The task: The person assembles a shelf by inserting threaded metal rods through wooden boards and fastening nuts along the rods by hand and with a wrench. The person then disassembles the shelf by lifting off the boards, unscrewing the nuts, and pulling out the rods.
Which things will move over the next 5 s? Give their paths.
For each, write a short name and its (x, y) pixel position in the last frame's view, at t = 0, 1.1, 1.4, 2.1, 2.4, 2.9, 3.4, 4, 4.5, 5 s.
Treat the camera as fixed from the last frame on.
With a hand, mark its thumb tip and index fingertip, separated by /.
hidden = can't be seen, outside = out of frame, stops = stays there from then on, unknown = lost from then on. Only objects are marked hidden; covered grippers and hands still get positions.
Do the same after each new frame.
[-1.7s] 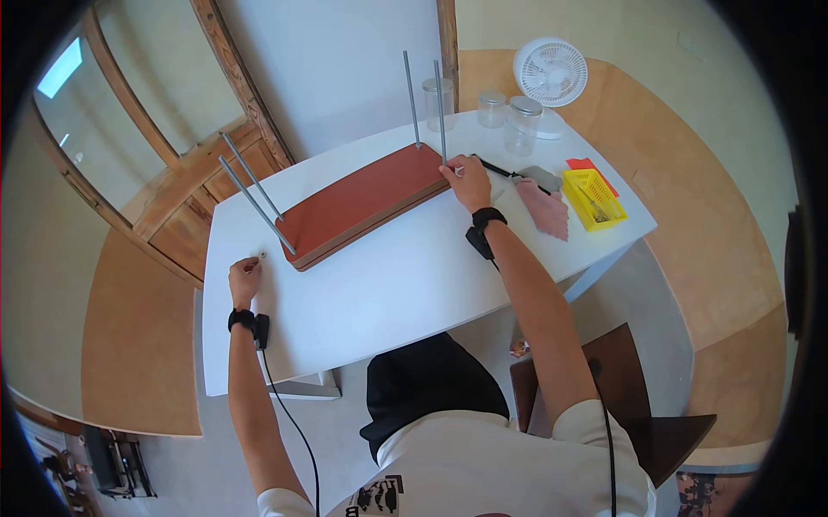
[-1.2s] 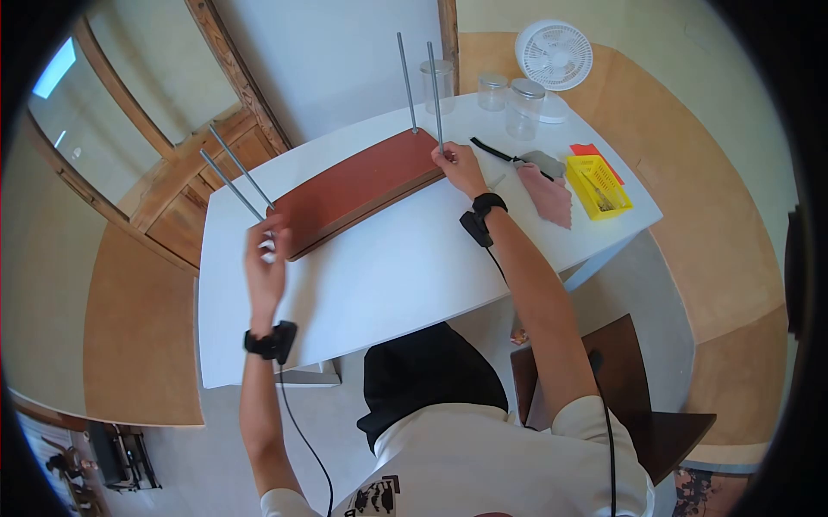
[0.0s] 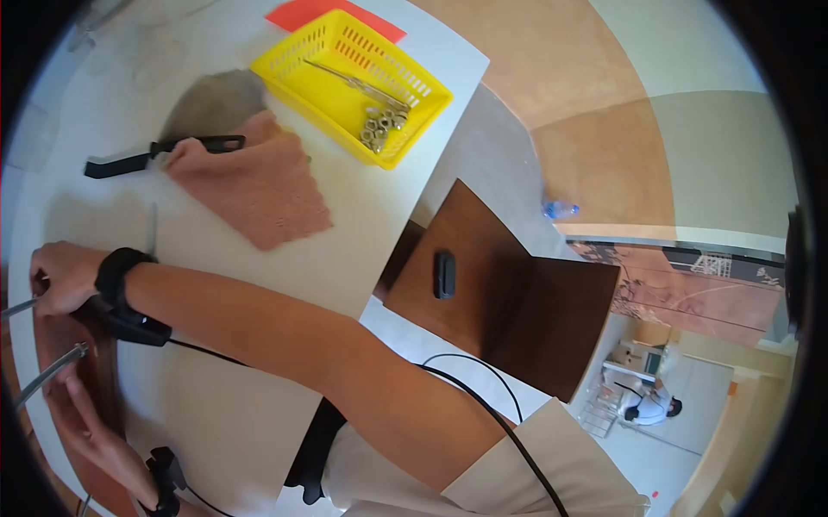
silver flange nut: (80, 350) (77, 380) (78, 386) (81, 446) (82, 448) (77, 452) (75, 445) (76, 451) (77, 456) (66, 460)
left hand: (65, 382)/(55, 356) (48, 430)/(49, 362) (48, 419)/(58, 373) (55, 451)/(64, 428) (55, 452)/(68, 430) unknown
right hand: (45, 311)/(42, 295) (36, 316)/(34, 313) (35, 322)/(32, 307) (37, 332)/(32, 306) (37, 324)/(35, 301) (36, 328)/(31, 306) (34, 321)/(26, 300) (35, 316)/(28, 295) (39, 314)/(36, 296) (40, 323)/(33, 305)

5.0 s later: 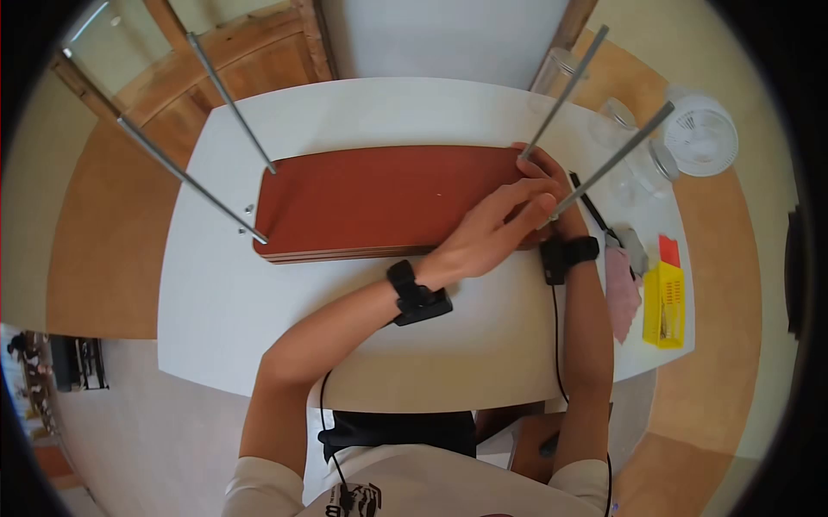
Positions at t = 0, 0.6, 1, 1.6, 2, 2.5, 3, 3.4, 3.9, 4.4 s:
left hand: (548, 194)/(555, 199) (539, 182)/(547, 189) (542, 188)/(550, 193) (531, 178)/(538, 182) (537, 180)/(549, 178) (514, 162)/(540, 172) (532, 175)/(551, 172) (541, 182)/(553, 175) (521, 174)/(541, 175) (530, 178)/(552, 180)

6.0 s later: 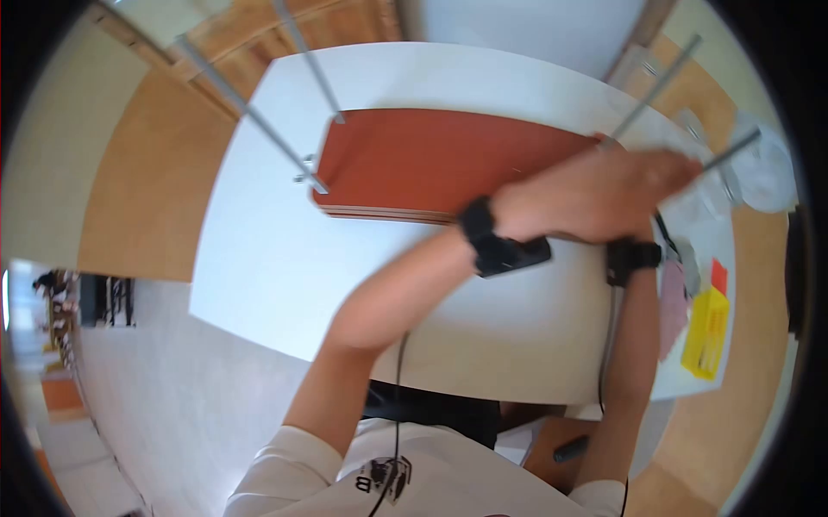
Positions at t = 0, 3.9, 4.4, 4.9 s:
silver flange nut: hidden hidden (665, 190) (683, 194)
left hand: (655, 209)/(688, 176) (681, 166)/(664, 164) (687, 195)/(673, 169) (679, 138)/(670, 138)

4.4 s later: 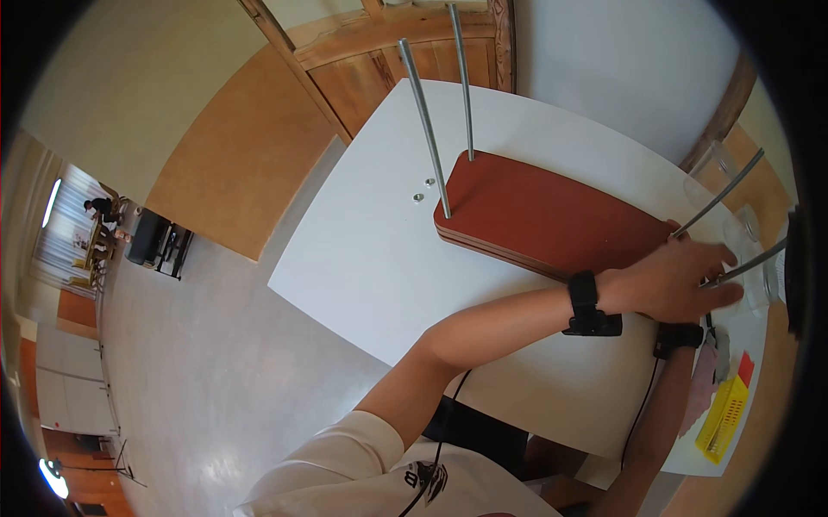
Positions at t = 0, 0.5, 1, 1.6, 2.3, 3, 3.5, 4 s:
silver flange nut: (715, 280) (727, 286) (729, 284) (729, 286) (736, 284) (738, 270) (751, 277) (755, 286)
left hand: (730, 287)/(725, 264) (733, 243)/(727, 239) (732, 210)/(727, 248) (744, 255)/(726, 282) (741, 219)/(737, 250) (732, 184)/(721, 234) (764, 212)/(749, 233) (769, 220)/(753, 239)

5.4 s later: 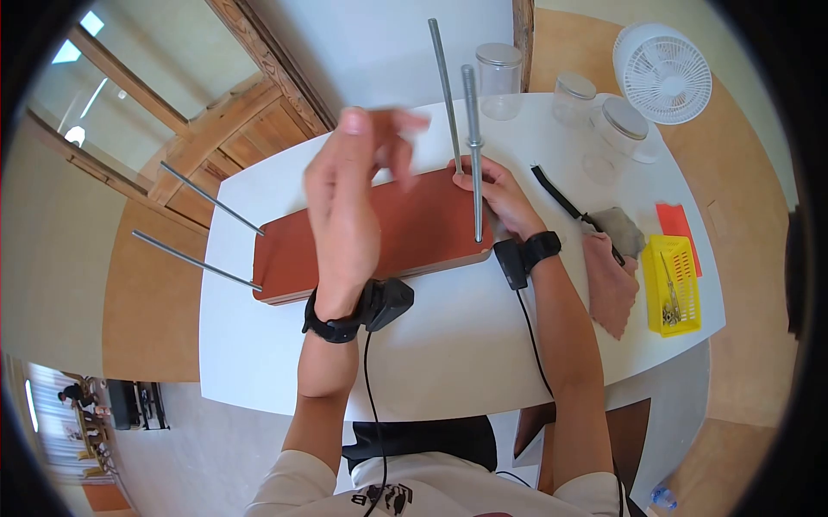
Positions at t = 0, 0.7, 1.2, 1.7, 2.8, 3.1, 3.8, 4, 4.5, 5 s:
silver flange nut: (474, 142) (477, 151) (467, 136) (464, 132) (452, 126) (462, 127) (449, 131) (441, 123) (476, 113) (458, 105)
left hand: (354, 107)/(423, 111) (357, 110)/(428, 123) (356, 109)/(429, 115) (352, 111)/(425, 97) (312, 119)/(398, 85) (288, 97)/(393, 76) (272, 142)/(402, 80) (337, 136)/(438, 96) (423, 91)/(479, 79) (348, 40)/(485, 63)

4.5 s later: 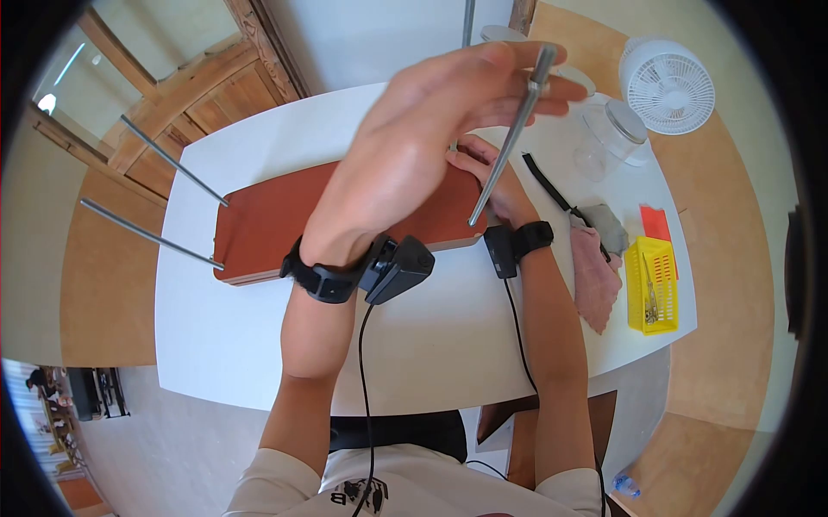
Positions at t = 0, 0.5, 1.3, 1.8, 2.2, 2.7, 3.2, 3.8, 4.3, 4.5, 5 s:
silver flange nut: (537, 85) (526, 71) (534, 69) (537, 66) (543, 73) (546, 65) (551, 64) (546, 59) (548, 58) (546, 56) (568, 64)
left hand: (492, 44)/(536, 52) outside/(547, 37) outside/(476, 29) outside/(483, 11) outside/(484, 17) outside/(510, 17) outside/(579, 46) outside/(556, 39) (522, 5)/(555, 38) (536, 59)/(556, 32) (564, 61)/(575, 64)

